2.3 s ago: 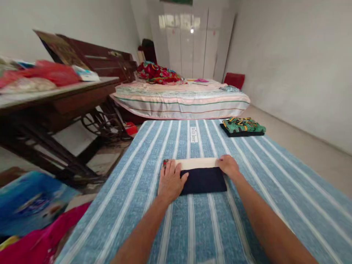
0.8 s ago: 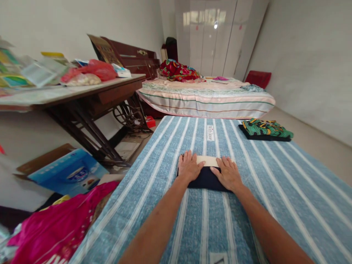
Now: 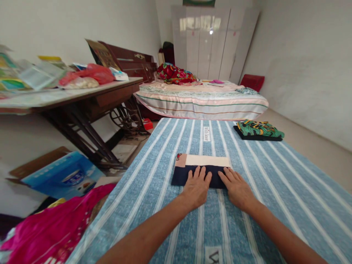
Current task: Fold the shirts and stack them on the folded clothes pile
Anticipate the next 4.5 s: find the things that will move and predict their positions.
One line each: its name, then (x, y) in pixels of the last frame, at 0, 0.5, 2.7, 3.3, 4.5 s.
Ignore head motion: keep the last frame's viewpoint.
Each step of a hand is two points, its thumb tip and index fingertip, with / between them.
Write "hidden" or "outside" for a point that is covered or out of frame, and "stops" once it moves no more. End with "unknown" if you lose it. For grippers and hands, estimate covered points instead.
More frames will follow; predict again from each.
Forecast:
navy shirt with beige trim: (201, 171) (201, 169) (218, 235) (207, 214) (205, 212)
left hand: (204, 190)/(211, 173) (207, 181)/(208, 164) unknown
right hand: (233, 187)/(219, 173) (229, 175)/(219, 171) (259, 240)/(247, 219) (231, 189)/(231, 183) (239, 195)/(237, 188)

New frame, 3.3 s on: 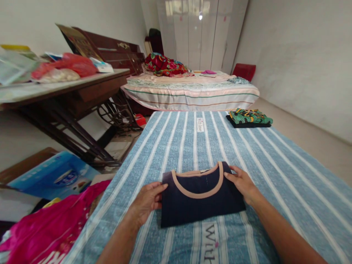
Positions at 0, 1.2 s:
left hand: (171, 185)/(168, 188) (174, 174)/(169, 178)
right hand: (222, 172)/(223, 168) (230, 177)/(229, 171)

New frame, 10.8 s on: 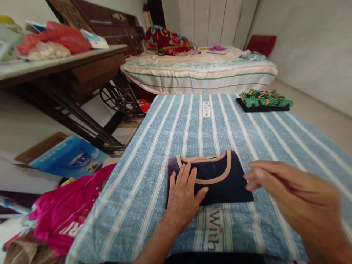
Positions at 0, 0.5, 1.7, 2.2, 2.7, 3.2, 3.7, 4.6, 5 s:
left hand: (202, 188)/(196, 170) (222, 186)/(215, 167) (231, 151)/(226, 150) (234, 152)/(231, 153) (236, 152)/(234, 151) (233, 152)/(234, 142) (228, 152)/(234, 138) (231, 157)/(235, 155) (230, 154)/(232, 156)
right hand: (262, 183)/(257, 176) (226, 165)/(228, 155) (235, 151)/(233, 152) (235, 151)/(231, 151) (236, 150)/(232, 154) (235, 151)/(232, 153) (234, 151)/(234, 154) (233, 153)/(233, 152) (235, 152)/(234, 155)

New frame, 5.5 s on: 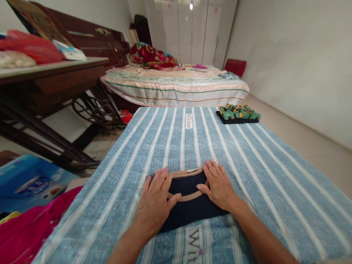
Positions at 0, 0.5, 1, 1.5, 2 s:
left hand: (175, 193)/(173, 177) (171, 192)/(169, 176) (142, 197)/(138, 191) unknown
right hand: (197, 185)/(202, 166) (196, 183)/(201, 165) (223, 183)/(221, 178) (217, 182)/(222, 189) (217, 183)/(223, 188)

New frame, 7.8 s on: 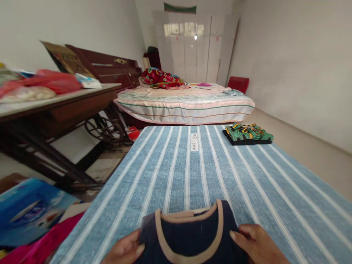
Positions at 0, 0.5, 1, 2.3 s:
navy shirt with beige trim: (191, 241) (190, 241) (220, 177) (246, 128)
right hand: (229, 230)/(244, 249) (231, 234)/(222, 236) (252, 163)/(248, 161) (265, 125)/(269, 122)

